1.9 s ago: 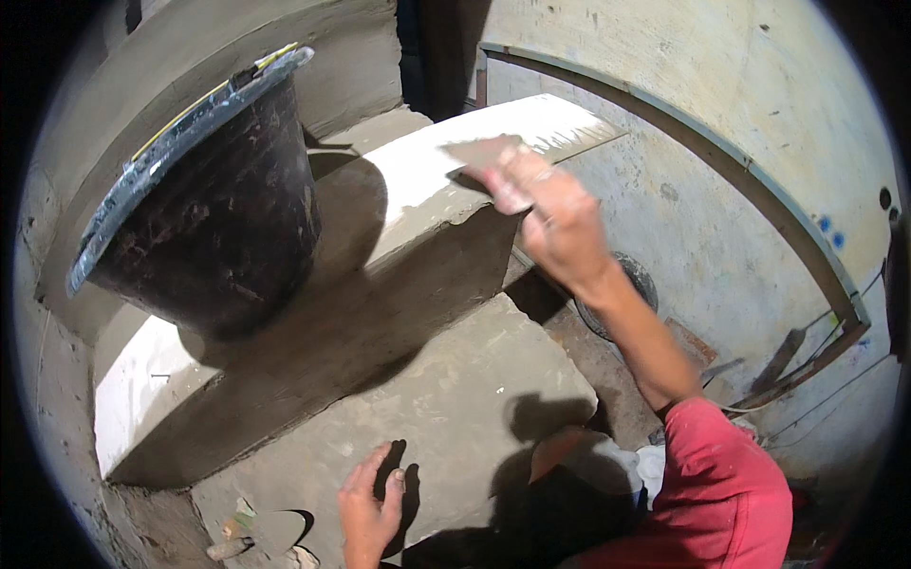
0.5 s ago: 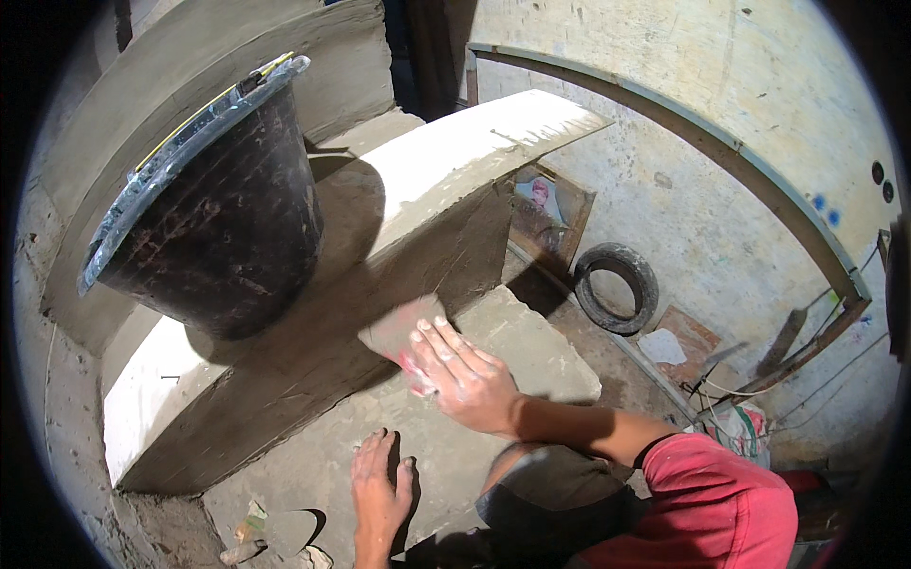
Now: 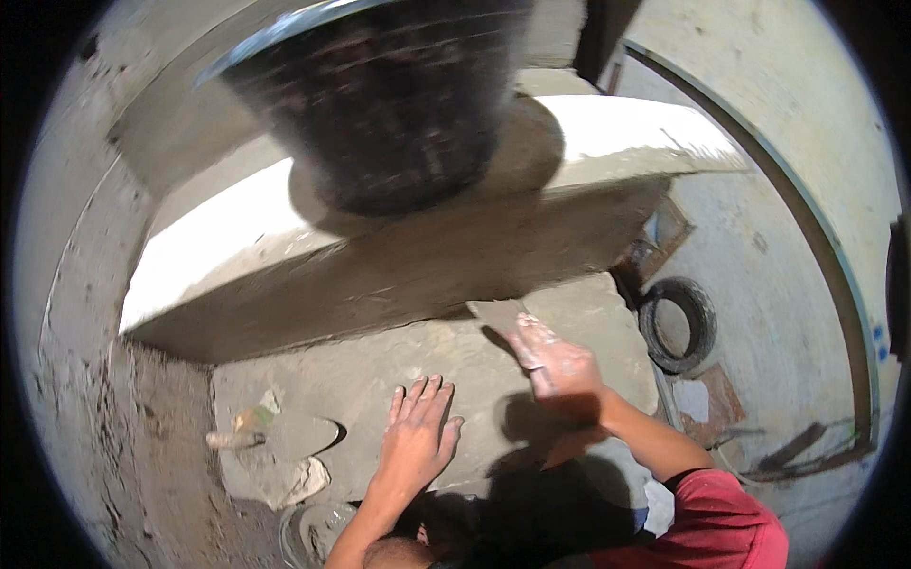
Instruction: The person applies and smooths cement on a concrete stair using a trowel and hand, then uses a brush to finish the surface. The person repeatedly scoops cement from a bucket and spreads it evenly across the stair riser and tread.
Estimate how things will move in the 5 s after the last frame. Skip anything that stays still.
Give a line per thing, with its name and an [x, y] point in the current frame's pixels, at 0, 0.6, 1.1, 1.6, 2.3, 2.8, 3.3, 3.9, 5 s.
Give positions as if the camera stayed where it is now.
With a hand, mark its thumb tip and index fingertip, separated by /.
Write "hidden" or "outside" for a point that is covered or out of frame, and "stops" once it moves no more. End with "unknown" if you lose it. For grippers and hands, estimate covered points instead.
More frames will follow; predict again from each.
red cement-covered plastic scraper: [503, 319] [317, 360] [206, 346] [301, 312] [226, 346] [301, 298] [226, 332] [404, 290] [438, 294]
left hand: [456, 423]/[446, 387] [466, 413]/[435, 380] [434, 375]/[400, 347] [421, 388]/[400, 378] [301, 388]/[287, 367] [299, 382]/[287, 360] [304, 391]/[299, 380] [294, 385]/[283, 363] [298, 383]/[286, 362]
right hand: [533, 353]/[522, 322] [371, 388]/[332, 380] [255, 374]/[251, 363] [364, 350]/[348, 335] [281, 370]/[252, 362] [354, 344]/[323, 328] [277, 363]/[273, 348] [454, 343]/[427, 323] [496, 356]/[473, 328]

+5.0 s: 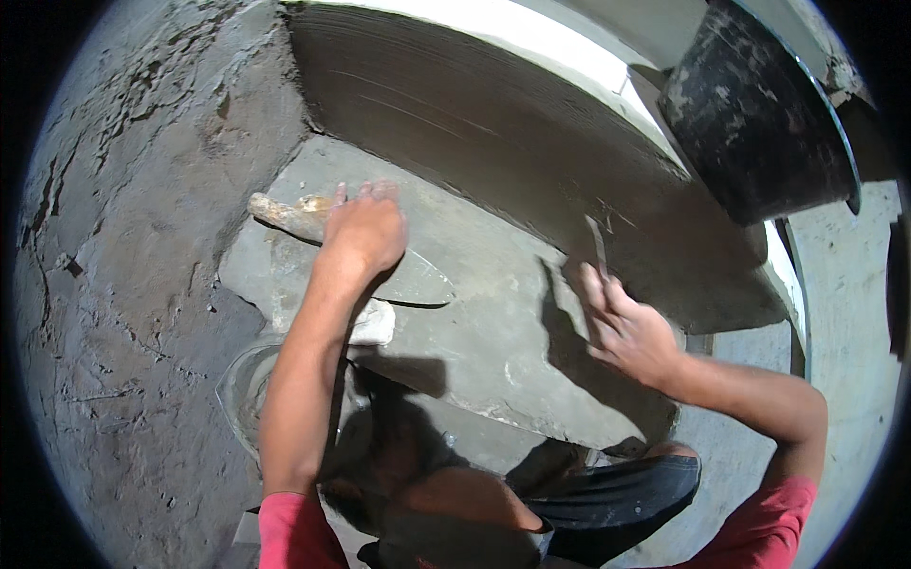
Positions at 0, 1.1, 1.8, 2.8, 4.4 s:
red cement-covered plastic scraper: [598, 252] [547, 196] [690, 348] [555, 259] [540, 363]
pointed steel trowel with wooden handle: [362, 253] [362, 253] [362, 253] [385, 306] [417, 314]
left hand: [398, 218]/[392, 189] [500, 295]/[504, 259] [518, 310]/[524, 270] [301, 339]/[296, 291] [347, 349]/[362, 292]
right hand: [603, 335]/[601, 300] [577, 290]/[563, 245] [697, 382]/[694, 354] [595, 304]/[586, 276] [583, 406]/[560, 382]

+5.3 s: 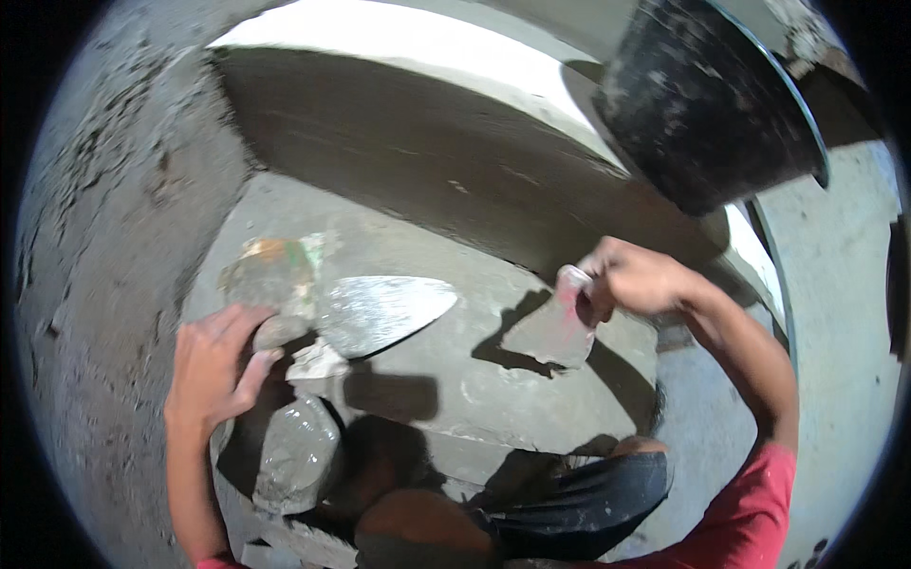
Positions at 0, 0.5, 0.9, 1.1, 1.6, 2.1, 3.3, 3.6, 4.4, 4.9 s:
red cement-covered plastic scraper: [555, 327] [602, 316] [590, 374] [570, 366] [546, 355] [576, 271] [432, 203] [429, 213] [566, 245] [447, 209]
pointed steel trowel with wooden handle: [349, 317] [315, 306] [404, 367] [434, 377] [451, 356] [362, 340] [351, 334] stops
left hand: [266, 361]/[263, 317] [242, 351]/[232, 319] [329, 396]/[332, 353] [366, 402]/[374, 356] [386, 365]/[402, 320] [293, 356]/[302, 314] [366, 365]/[364, 340] [334, 382]/[330, 356] [331, 378]/[328, 360] [379, 306]/[379, 270]
right hand: [602, 310]/[578, 316] [642, 319]/[616, 306] [614, 385]/[603, 381] [594, 369]/[580, 363] [575, 352]/[563, 350] [590, 310]/[572, 267] [492, 267]/[467, 247] [476, 271]/[449, 242] [561, 313]/[555, 288] [475, 289]/[469, 259]

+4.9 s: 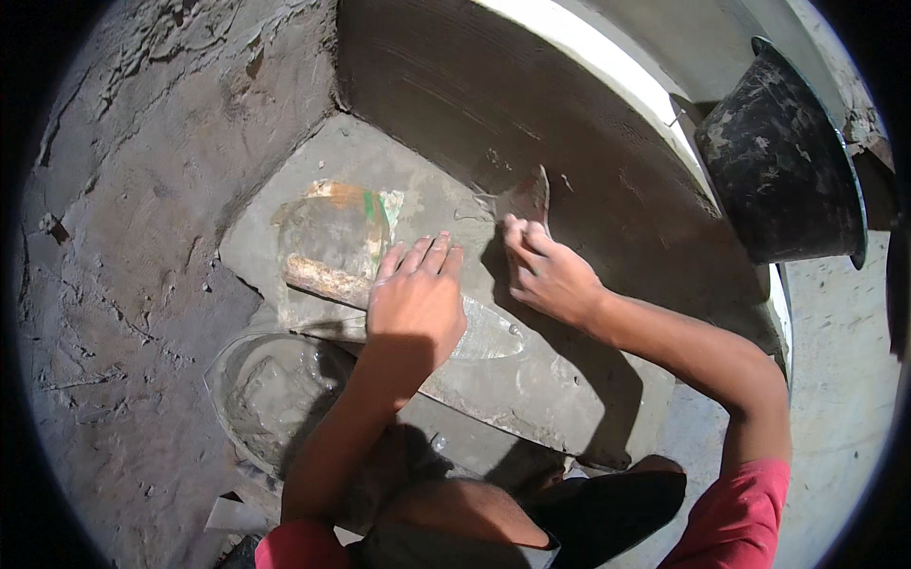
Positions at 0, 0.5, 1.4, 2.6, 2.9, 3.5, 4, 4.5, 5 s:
red cement-covered plastic scraper: [527, 203] [611, 281] [487, 197] [672, 365] [641, 358] [578, 367] [577, 341] [588, 326] [600, 365]
pointed steel trowel with wooden handle: [410, 307] [410, 307] [410, 307] [417, 318] [408, 314] [488, 356] [496, 353] [492, 346] [469, 342]
left hand: [447, 284]/[454, 248] [445, 287]/[442, 259] [442, 292]/[447, 264] [400, 300]/[416, 253] [359, 330]/[366, 297] [449, 357]/[472, 329] [439, 366]/[467, 327] [459, 348]/[477, 326] [419, 342]/[443, 316]
right hand: [537, 288]/[536, 257] [617, 328]/[614, 305] [494, 271]/[492, 244] [663, 405]/[666, 378] [651, 379]/[641, 367] [607, 386]/[599, 372] [601, 377]/[589, 345] [618, 376]/[601, 349] [623, 391]/[607, 372]

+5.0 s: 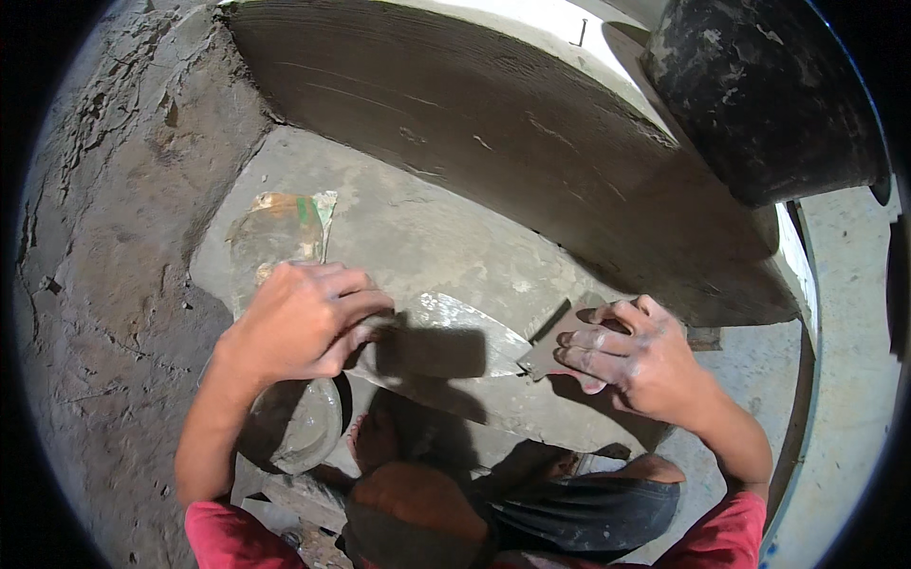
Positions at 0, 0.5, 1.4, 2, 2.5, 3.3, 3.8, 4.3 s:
red cement-covered plastic scraper: [568, 346] [595, 358] [561, 357] [574, 304] [381, 146] [388, 121] [570, 198] [347, 106]
pointed steel trowel with wooden handle: [410, 330] [380, 325] [438, 328] [377, 320] [372, 310] stops
left hand: [354, 334]/[375, 306] [321, 333]/[332, 302] [407, 307]/[425, 294] [334, 314]/[357, 285] [325, 252]/[318, 220] [320, 242]/[320, 219] [317, 239]/[316, 228] [311, 235]/[315, 228]
right hand: [600, 375]/[575, 354] [628, 354]/[617, 348] [586, 355]/[574, 349] [606, 313]/[589, 283] [407, 207]/[376, 170] [415, 210]/[408, 181] [569, 283]/[560, 245] [356, 199]/[365, 178]

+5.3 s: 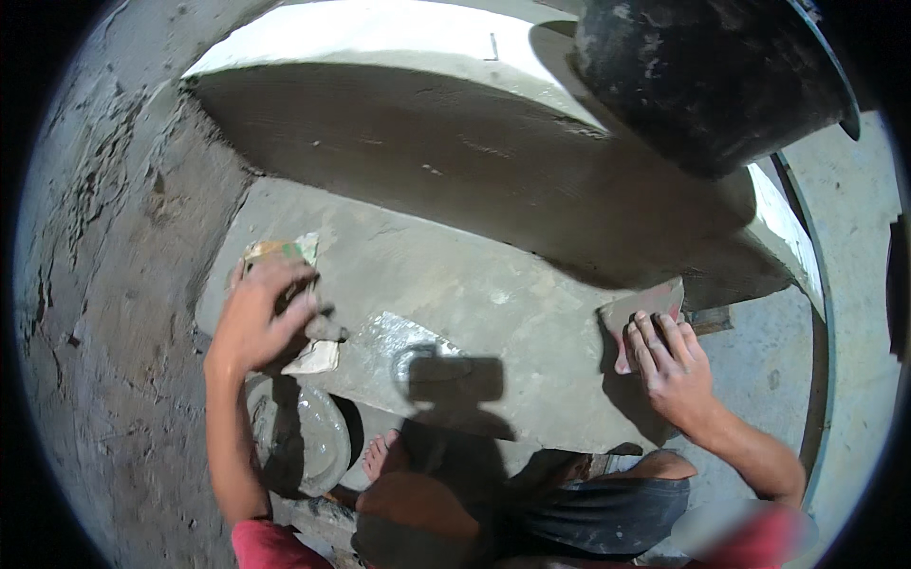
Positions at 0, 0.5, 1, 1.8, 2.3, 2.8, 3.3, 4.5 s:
red cement-covered plastic scraper: [641, 317] [563, 343] [540, 346] [539, 341] [588, 373] [358, 209] [344, 153] [319, 142]
pointed steel trowel with wooden handle: [360, 340] [403, 357] [428, 361] [419, 352] [403, 340] [352, 337] [335, 336] [335, 336]
left hand: [306, 302]/[302, 275] [347, 372]/[349, 335] [355, 368]/[373, 330] [366, 357]/[377, 317] [349, 343]/[351, 307] [334, 329]/[324, 280] [327, 304]/[303, 256] [301, 274]/[288, 245]
right hand: [644, 363]/[639, 328] [577, 362]/[560, 339] [564, 384]/[545, 351] [566, 380]/[543, 362] [617, 361]/[610, 360] [422, 257]/[369, 226] [385, 212]/[357, 184] [343, 225]/[343, 197]

